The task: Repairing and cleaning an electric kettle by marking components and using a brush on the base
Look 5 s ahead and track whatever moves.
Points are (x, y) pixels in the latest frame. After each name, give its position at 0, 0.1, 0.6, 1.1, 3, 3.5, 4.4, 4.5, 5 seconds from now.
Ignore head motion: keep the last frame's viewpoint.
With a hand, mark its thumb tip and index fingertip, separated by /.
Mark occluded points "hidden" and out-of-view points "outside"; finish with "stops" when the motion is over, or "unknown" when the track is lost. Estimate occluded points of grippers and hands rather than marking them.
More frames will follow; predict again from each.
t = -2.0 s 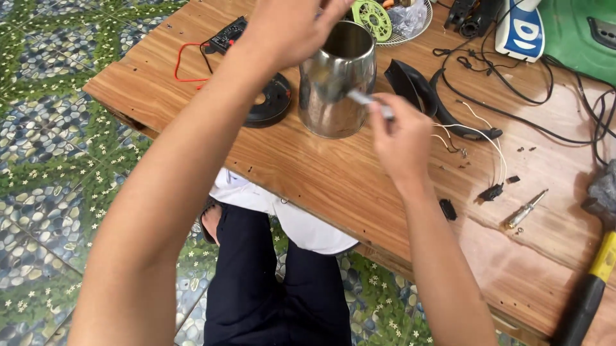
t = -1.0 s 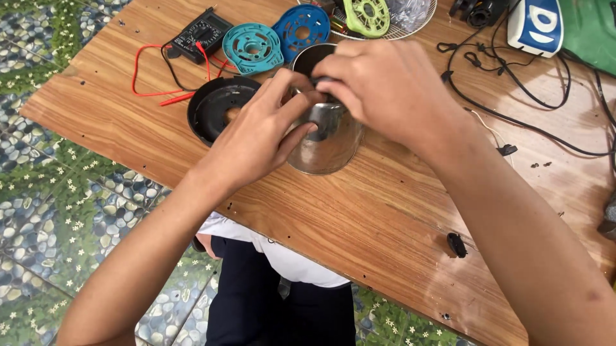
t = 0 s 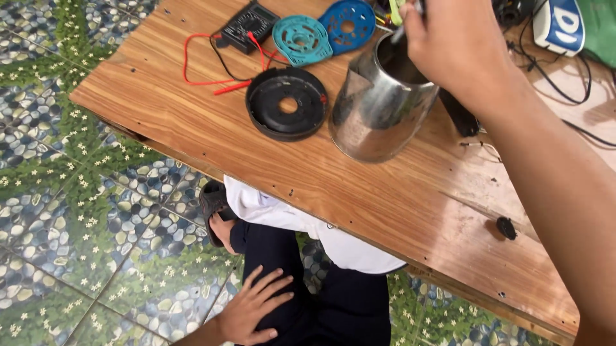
paintbrush with grey handle: (399, 34) (395, 45) (403, 64) (420, 70) (405, 47) (455, 143) (501, 124) (452, 140) (424, 171)
left hand: (278, 333)/(294, 296) (279, 326)/(298, 296) (274, 319)/(294, 293) (274, 317)/(294, 292) (270, 317)/(291, 292) (273, 315)/(293, 291) (281, 309)/(299, 285) (285, 306)/(303, 283) (299, 300)/(308, 285)
right hand: (401, 8)/(411, 8) (399, 19)/(400, 34) (402, 36)/(412, 52) (406, 58)/(417, 45) (440, 14)/(449, 22) (498, 147)/(492, 141) (501, 164)/(518, 158) (452, 180)/(469, 164) (424, 200)/(429, 172)

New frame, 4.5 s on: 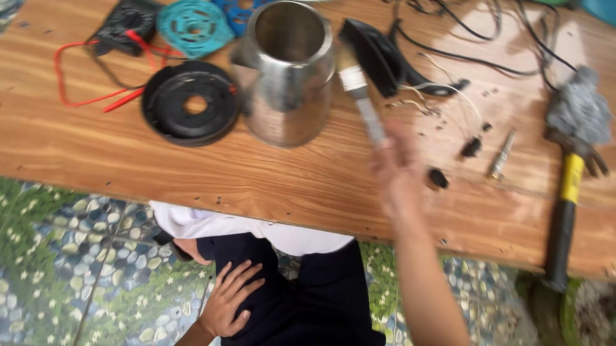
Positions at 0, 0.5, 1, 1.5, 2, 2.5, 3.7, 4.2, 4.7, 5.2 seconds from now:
paintbrush with grey handle: (366, 108) (345, 146) (339, 142) (316, 122) (324, 136) (320, 135) (326, 144) (304, 149) (317, 148) (332, 148)
left hand: (248, 312)/(264, 282) (262, 301)/(269, 283) (339, 152)/(336, 148) (317, 139)/(323, 141) (325, 151)/(334, 151) (320, 152)/(331, 150) (331, 161)/(328, 159) (313, 153)/(306, 156) (283, 153)/(286, 160) (333, 166)/(340, 175)
right hand: (376, 147)/(386, 128) (352, 174)/(350, 146) (346, 174)/(340, 154) (340, 300)/(336, 301) (430, 253)/(443, 242) (438, 262)/(450, 248) (339, 323)/(340, 325) (342, 323)/(340, 328) (356, 321)/(353, 325) (389, 230)/(390, 213)

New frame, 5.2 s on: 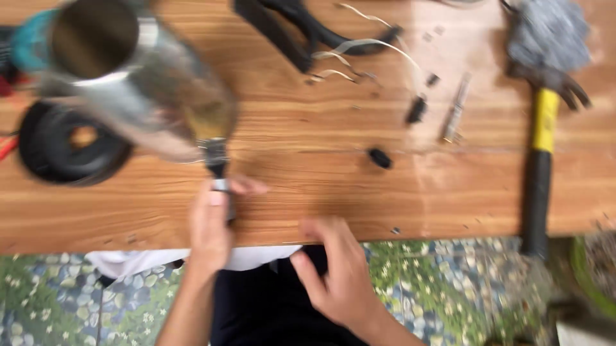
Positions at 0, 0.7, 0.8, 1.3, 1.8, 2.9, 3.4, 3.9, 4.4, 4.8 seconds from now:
paintbrush with grey handle: (218, 171) (269, 146) (255, 143) (253, 142) (264, 151) (250, 129) (251, 98) (254, 89) (270, 127) (270, 139)
stainless steel kettle body: (144, 82) (219, 69) (220, 69) (200, 79) (198, 78) (200, 91) (191, 93) stops
left hand: (217, 195)/(242, 196) (122, 96)/(108, 73) (127, 93)/(116, 99) (73, 88)/(52, 111) (70, 75)/(70, 78) (84, 90)/(75, 106) (79, 75)/(74, 100) (79, 60)/(67, 99) (74, 62)/(63, 101) (125, 99)/(80, 101)
right hand: (299, 253)/(304, 229) (293, 173)/(293, 182) (280, 175)/(274, 181) (279, 170)/(271, 178) (285, 174)/(280, 181) (274, 164)/(262, 168) (279, 128)/(274, 144) (273, 88)/(300, 124) (293, 154)/(285, 160) (294, 172)/(283, 169)

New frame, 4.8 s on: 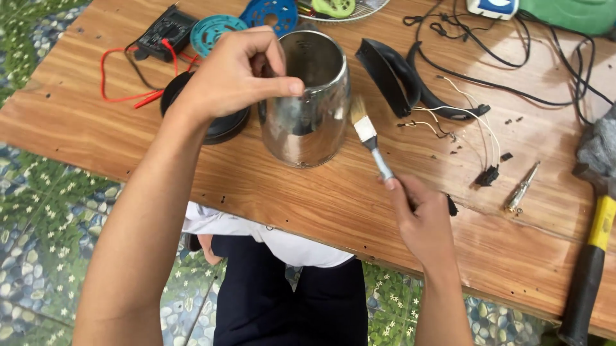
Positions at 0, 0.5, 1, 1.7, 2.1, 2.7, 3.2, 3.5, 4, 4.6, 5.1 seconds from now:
paintbrush with grey handle: (375, 154) (360, 179) (371, 147) (348, 116) (355, 118) (346, 130) (362, 121) (352, 126) (359, 128) (368, 124) (360, 125)
stainless steel kettle body: (305, 100) (303, 100) (299, 94) (287, 89) (288, 88) stops
left hand: (304, 88)/(273, 79) (303, 97)/(272, 76) (298, 97)/(267, 65) (275, 78)/(254, 29) (317, 178)/(314, 152) (333, 185)/(317, 148) (348, 178)/(317, 146) (350, 181)/(317, 147) (348, 194)/(316, 175) (282, 168)/(280, 189) (284, 99)/(282, 62)
right hand: (387, 186)/(374, 182) (371, 202)/(374, 223) (382, 171)/(371, 176) (364, 143)/(352, 143) (367, 143)/(358, 147) (381, 139)/(368, 136) (388, 137)/(378, 133) (382, 138)/(372, 135) (390, 139)/(380, 134) (385, 139)/(378, 128) (377, 145)/(369, 137)

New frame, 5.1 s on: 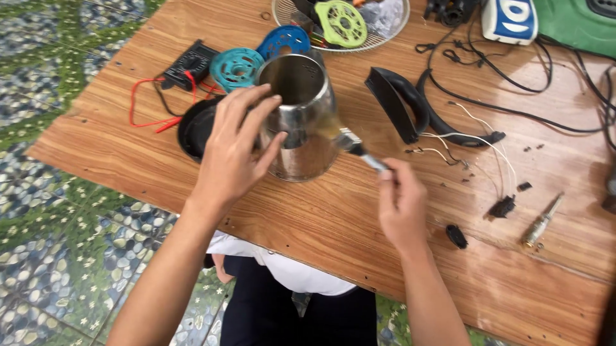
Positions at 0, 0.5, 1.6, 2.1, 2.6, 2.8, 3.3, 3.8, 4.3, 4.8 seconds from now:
paintbrush with grey handle: (364, 155) (356, 150) (361, 148) (366, 145) (395, 138) (364, 146) (366, 167) (321, 165) (312, 139) (331, 130)
stainless steel kettle body: (297, 117) (295, 117) (298, 120) (316, 91) (328, 74) stops
round black plastic kettle base: (204, 129) (204, 129) (204, 129) (204, 129) (204, 129) (231, 134) (281, 167) (294, 171) (294, 167) (297, 166)
left hand: (283, 131)/(279, 98) (280, 122)/(277, 103) (291, 140)/(283, 99) (307, 112)/(300, 74) unknown
right hand: (381, 176)/(373, 167) (371, 182)/(365, 171) (375, 177)/(367, 175) (380, 176)/(375, 168) (400, 174)/(393, 166) (378, 174)/(372, 168) (402, 168)/(396, 160) (352, 161)/(347, 153) (327, 134)/(323, 133) (332, 116)/(329, 120)

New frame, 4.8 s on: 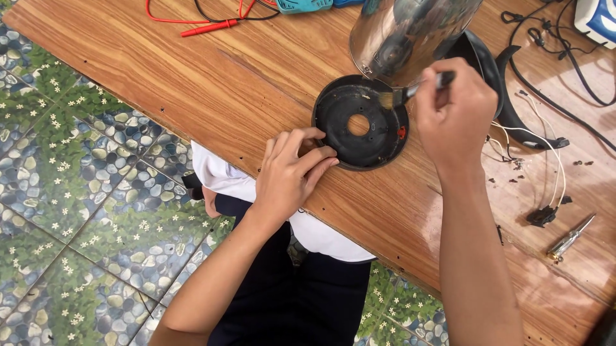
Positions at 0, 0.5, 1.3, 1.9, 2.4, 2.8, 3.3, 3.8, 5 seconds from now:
paintbrush with grey handle: (412, 90) (357, 112) (388, 121) (379, 115) (388, 124) (405, 109) (408, 108) (390, 92) (375, 113)
round black plastic kettle base: (359, 123) (357, 123) (360, 118) (360, 118) (360, 118) (360, 118) (360, 118) (356, 104) (363, 115)
left hand: (337, 161)/(333, 153) (334, 156)/(332, 154) (271, 237)/(259, 216) (272, 215)/(262, 203) (261, 236)/(222, 208) (285, 272)/(280, 240) (369, 50)/(354, 63) (338, 64)/(338, 67) (344, 74)/(344, 74)
right hand: (420, 73)/(414, 77) (375, 105)/(367, 102) (403, 114)/(390, 112) (398, 122)/(387, 107) (415, 119)/(399, 110) (427, 115)/(410, 106) (441, 114)/(423, 107) (422, 108)/(408, 99) (411, 120)/(390, 112)

